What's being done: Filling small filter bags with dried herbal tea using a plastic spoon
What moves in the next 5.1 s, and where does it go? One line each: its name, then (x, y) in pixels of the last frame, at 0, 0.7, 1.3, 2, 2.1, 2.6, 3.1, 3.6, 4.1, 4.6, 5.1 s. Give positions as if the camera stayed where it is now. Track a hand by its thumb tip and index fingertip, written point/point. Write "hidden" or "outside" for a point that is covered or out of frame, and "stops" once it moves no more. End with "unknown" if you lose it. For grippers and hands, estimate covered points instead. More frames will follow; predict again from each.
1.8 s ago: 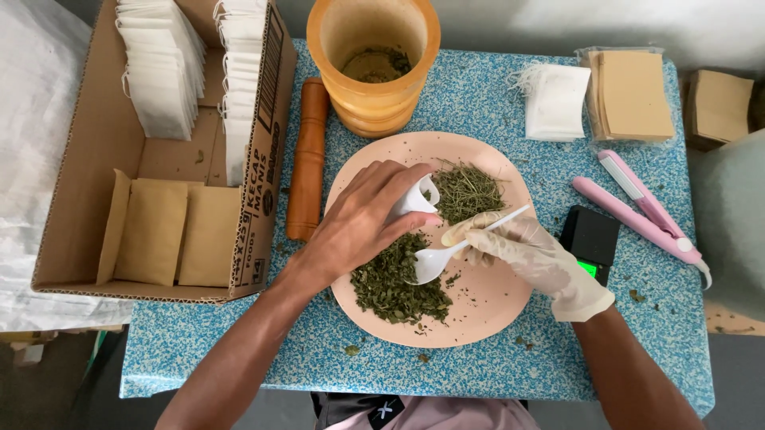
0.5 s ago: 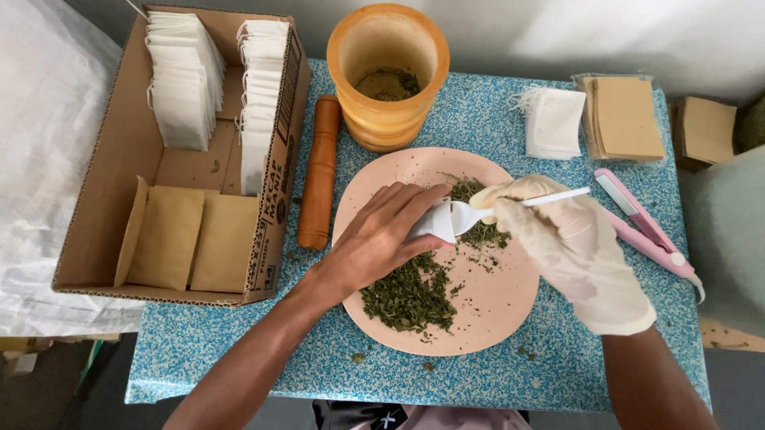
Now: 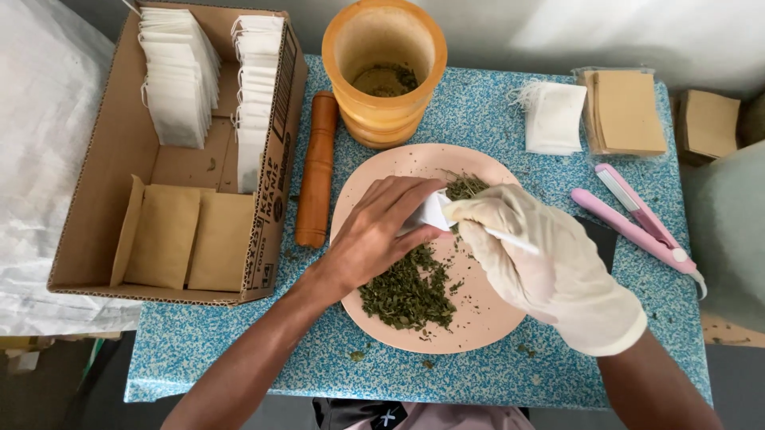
white filter tea bag: (430, 214) (413, 195) (419, 200) (420, 200) (420, 200) (419, 201) (421, 202) (422, 203) (422, 203) (422, 206) (422, 217)
white plastic spoon: (490, 232) (462, 233) (457, 243) (482, 228) (475, 238) (485, 237) (493, 242) (483, 280) (478, 265) (488, 257) (528, 197)
left hand: (444, 237)/(444, 183) (428, 215)/(424, 168) (434, 220)/(433, 172) (433, 221)/(432, 174) (436, 221)/(433, 173) (432, 222)/(431, 174) (435, 225)/(434, 179) (437, 226)/(434, 182) (435, 227)/(436, 179) (434, 228)/(434, 172) (440, 245)/(436, 175)
right hand: (469, 228)/(454, 211) (472, 224)/(459, 219) (462, 238)/(447, 231) (492, 226)/(473, 220) (483, 240)/(466, 236) (493, 234)/(472, 232) (500, 241)/(475, 245) (490, 274)/(467, 291) (483, 247)/(473, 256) (497, 238)/(476, 248) (548, 191)/(523, 188)

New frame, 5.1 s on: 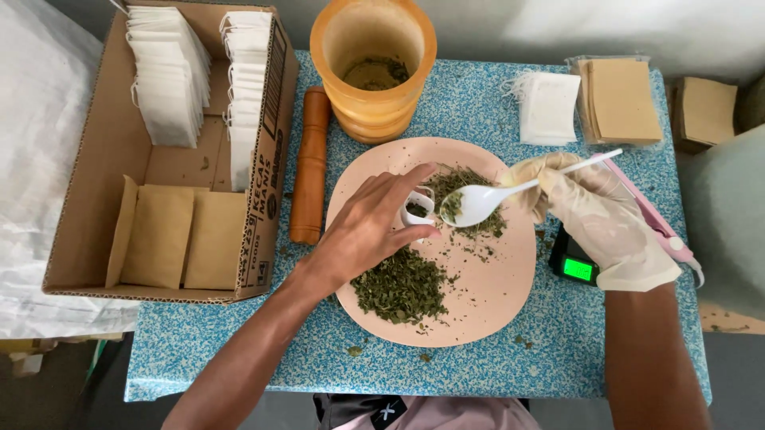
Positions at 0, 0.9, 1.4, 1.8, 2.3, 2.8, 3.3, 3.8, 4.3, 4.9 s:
white filter tea bag: (417, 210) (408, 211) (399, 201) (402, 199) (401, 200) (403, 200) (405, 200) (404, 199) (428, 203) (450, 201)
white plastic spoon: (524, 188) (515, 181) (495, 272) (471, 301) (494, 280) (486, 255) (493, 258) (469, 284) stops
left hand: (436, 238)/(431, 168) (431, 220)/(417, 152) (422, 200)/(405, 146) (425, 199)/(410, 152) (424, 200)/(409, 152) (427, 200)/(409, 146) (427, 202)/(411, 148) (428, 200)/(414, 154) (439, 217)/(429, 150) (443, 221)/(441, 190)
right hand: (543, 181)/(518, 179) (542, 175)/(524, 171) (499, 293)/(494, 262) (476, 355)/(469, 288) (509, 313)/(499, 279) (493, 271)/(484, 254) (499, 281)/(498, 259) (478, 378)/(470, 273) (426, 240)/(428, 206) (438, 239)/(446, 202)

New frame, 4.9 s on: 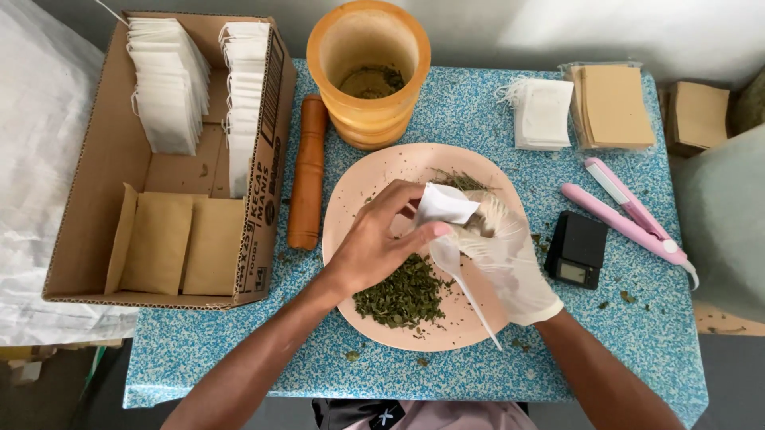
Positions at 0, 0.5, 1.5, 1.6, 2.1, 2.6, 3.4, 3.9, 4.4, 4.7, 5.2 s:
white filter tea bag: (446, 207) (415, 193) (418, 240) (417, 242) (427, 245) (429, 254) (427, 257) (425, 265) (422, 272) (420, 278) (419, 279)
white plastic spoon: (463, 287) (463, 287) (481, 249) (485, 249) (480, 252) (470, 263) (468, 270) (465, 277) (466, 282) (462, 288) (460, 287)
left hand: (439, 227)/(437, 195) (426, 212)/(423, 187) (429, 260)/(436, 210) (427, 264)/(437, 218) (421, 255)/(441, 208) (419, 250)/(437, 203) (424, 250)/(436, 201) (425, 259)/(440, 209) (423, 261)/(444, 215) (420, 265)/(445, 230) (422, 262)/(447, 230)
right hand: (435, 244)/(443, 207) (463, 283)/(467, 273) (480, 259)/(484, 237) (480, 261)/(485, 239) (494, 259)/(477, 246) (472, 272)/(470, 251) (479, 281)/(476, 258) (477, 284)/(474, 260) (485, 292)/(481, 267) (472, 300)/(469, 274) (463, 305)/(461, 275)

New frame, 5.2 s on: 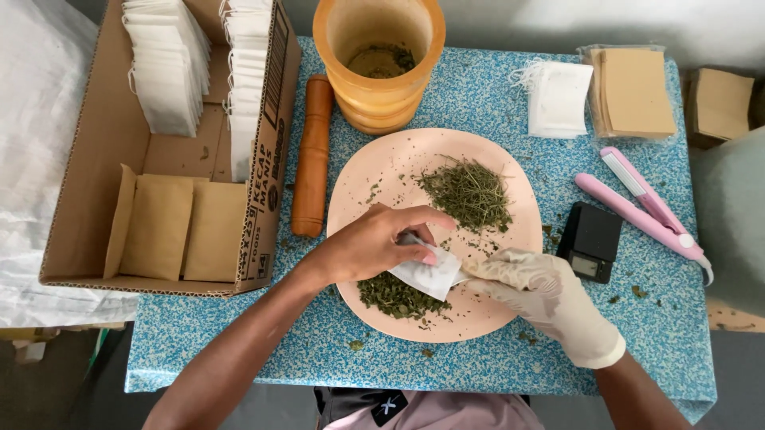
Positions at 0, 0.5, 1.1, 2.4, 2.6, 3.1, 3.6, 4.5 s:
white filter tea bag: (426, 270) (422, 265) (421, 264) (429, 265) (418, 255) (419, 247) (423, 236) (457, 191)
white plastic spoon: (467, 278) (487, 280) (486, 282) (475, 279) (487, 280) (493, 248) (483, 248) (476, 255)
left hand: (429, 252)/(456, 220) (423, 243)/(449, 213) (425, 243)/(452, 214) (432, 244)/(456, 215) (422, 234)/(446, 204) (422, 225)/(440, 200) (421, 221)/(440, 190) (449, 189)/(452, 153)
right hand: (470, 296)/(468, 266) (485, 301)/(486, 268) (497, 291)/(496, 266) (491, 284)/(481, 269) (497, 293)/(493, 270) (502, 262)/(501, 249) (492, 263)/(493, 257) (482, 206)/(490, 185)

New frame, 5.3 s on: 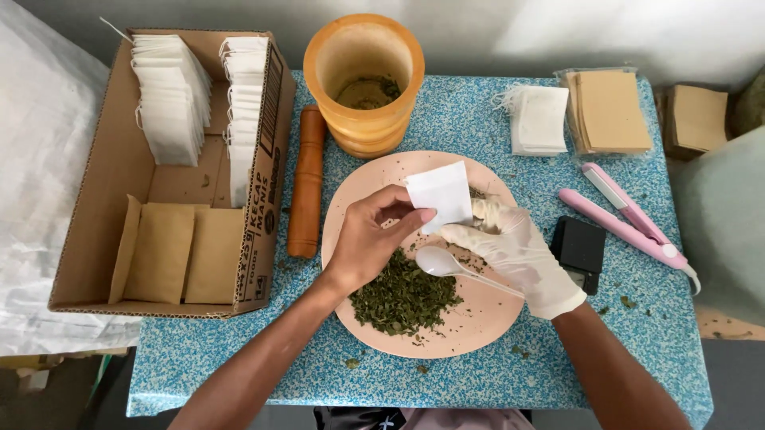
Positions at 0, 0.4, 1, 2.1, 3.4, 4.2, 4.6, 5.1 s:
white filter tea bag: (439, 196) (446, 207) (460, 205) (435, 197) (448, 206) (448, 201) (446, 197) (452, 200)
left hand: (433, 216)/(432, 205) (427, 219)/(434, 208) (432, 225)/(439, 215) (427, 223)/(430, 213) (433, 232)/(433, 225) (432, 232)/(431, 227) (432, 227)/(427, 224) (438, 235)/(439, 228)
right hand: (437, 238)/(448, 211) (432, 241)/(444, 209) (440, 233)/(452, 206) (437, 229)/(443, 212) (442, 231)/(452, 210) (427, 230)/(441, 196) (433, 233)/(444, 202) (432, 234)/(441, 205)

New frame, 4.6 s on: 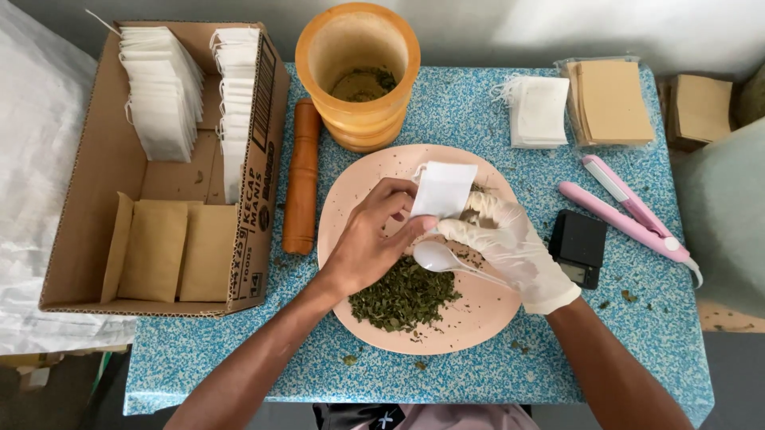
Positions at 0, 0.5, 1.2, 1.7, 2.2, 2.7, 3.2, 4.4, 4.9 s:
white filter tea bag: (443, 191) (450, 194) (433, 206) (434, 205) (437, 209) (437, 212) (437, 231) (461, 224) (471, 223)
left hand: (430, 222)/(424, 219) (435, 230)/(436, 223) (425, 213)/(426, 203) (424, 210)/(420, 217) (427, 214)/(424, 217) (427, 217)/(428, 211) (418, 201)/(390, 157) (427, 225)/(438, 215) (427, 238)/(442, 229)
right hand: (431, 228)/(442, 196) (429, 229)/(439, 199) (463, 241)/(466, 219) (592, 270)/(588, 242) (576, 252)/(572, 225) (429, 226)/(431, 207) (431, 225)/(434, 208) (460, 210)/(467, 196) (473, 199)/(483, 186)

